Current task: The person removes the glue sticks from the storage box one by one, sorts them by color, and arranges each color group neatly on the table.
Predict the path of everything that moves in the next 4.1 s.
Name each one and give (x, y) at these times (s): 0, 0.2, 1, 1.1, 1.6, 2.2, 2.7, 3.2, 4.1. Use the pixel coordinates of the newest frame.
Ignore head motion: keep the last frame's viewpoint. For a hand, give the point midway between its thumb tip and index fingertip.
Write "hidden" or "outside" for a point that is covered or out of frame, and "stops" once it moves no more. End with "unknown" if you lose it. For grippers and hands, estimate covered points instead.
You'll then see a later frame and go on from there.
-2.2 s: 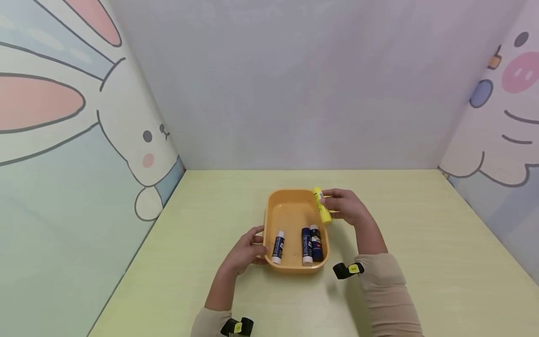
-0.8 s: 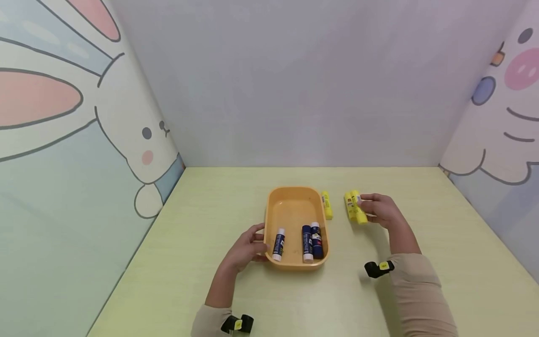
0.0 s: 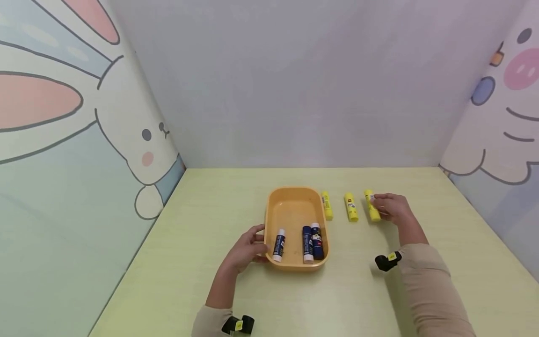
right hand: (377, 199) (379, 200) (378, 202) (378, 201) (379, 204) (385, 207) (385, 202) (375, 201) (346, 204)

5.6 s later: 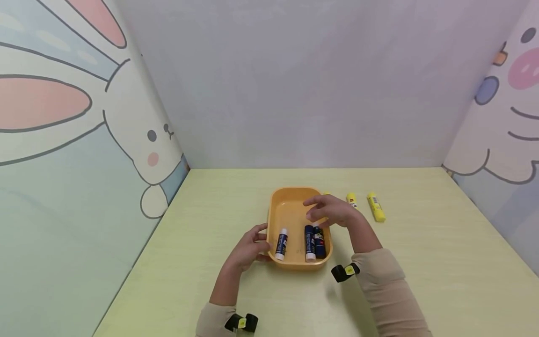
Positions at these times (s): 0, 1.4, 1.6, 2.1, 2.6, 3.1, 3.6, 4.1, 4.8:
dark blue glue stick: (310, 242) (303, 243) (303, 244) (302, 247) (296, 251) (298, 253) (297, 253) (298, 253) (296, 237)
right hand: (306, 213) (294, 221) (295, 224) (295, 229) (291, 240) (291, 245) (290, 247) (289, 246) (287, 228)

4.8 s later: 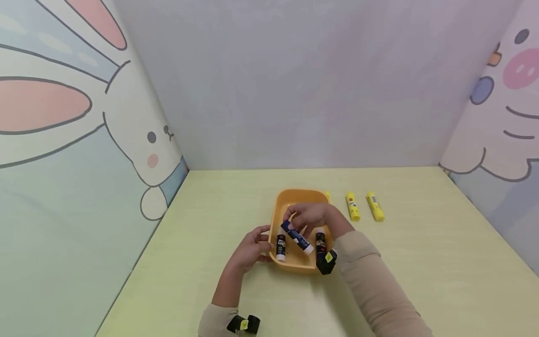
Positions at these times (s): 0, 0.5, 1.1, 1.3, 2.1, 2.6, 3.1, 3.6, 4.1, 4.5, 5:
dark blue glue stick: (297, 237) (297, 231) (301, 225) (302, 226) (324, 225) (336, 231) (333, 241) stops
right hand: (287, 228) (289, 219) (295, 213) (298, 214) (324, 214) (338, 220) (343, 228) (336, 238) (340, 240) stops

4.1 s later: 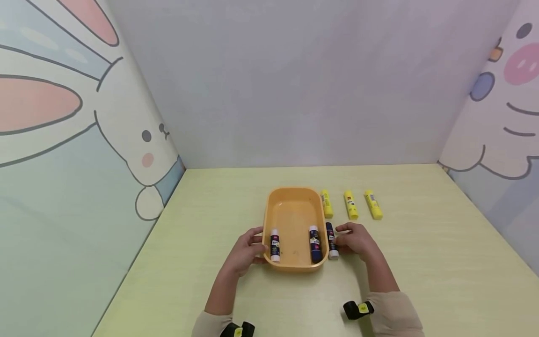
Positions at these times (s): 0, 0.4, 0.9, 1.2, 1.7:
right hand: (337, 239) (343, 241) (342, 239) (343, 233) (334, 215)

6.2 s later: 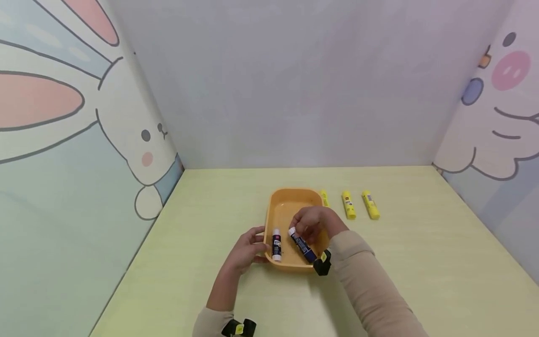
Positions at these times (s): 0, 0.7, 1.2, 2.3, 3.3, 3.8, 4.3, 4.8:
dark blue glue stick: (302, 245) (302, 236) (303, 231) (317, 227) (338, 229) (350, 231) (357, 235) (359, 239)
right hand: (294, 236) (293, 227) (295, 220) (314, 215) (337, 217) (349, 219) (357, 224) (362, 228)

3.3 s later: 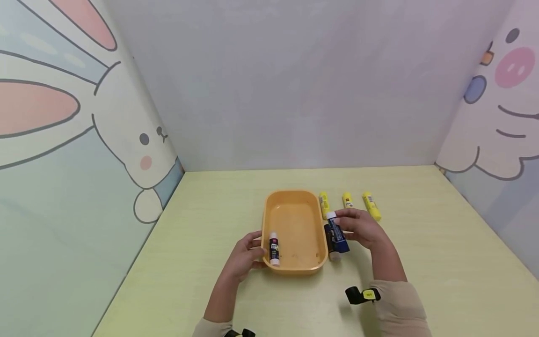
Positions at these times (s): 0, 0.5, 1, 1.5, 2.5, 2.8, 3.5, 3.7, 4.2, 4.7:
dark blue glue stick: (338, 232) (349, 233) (357, 238) (360, 241) stops
right hand: (336, 220) (349, 221) (357, 226) (362, 231) (359, 235) (359, 235) (361, 236) stops

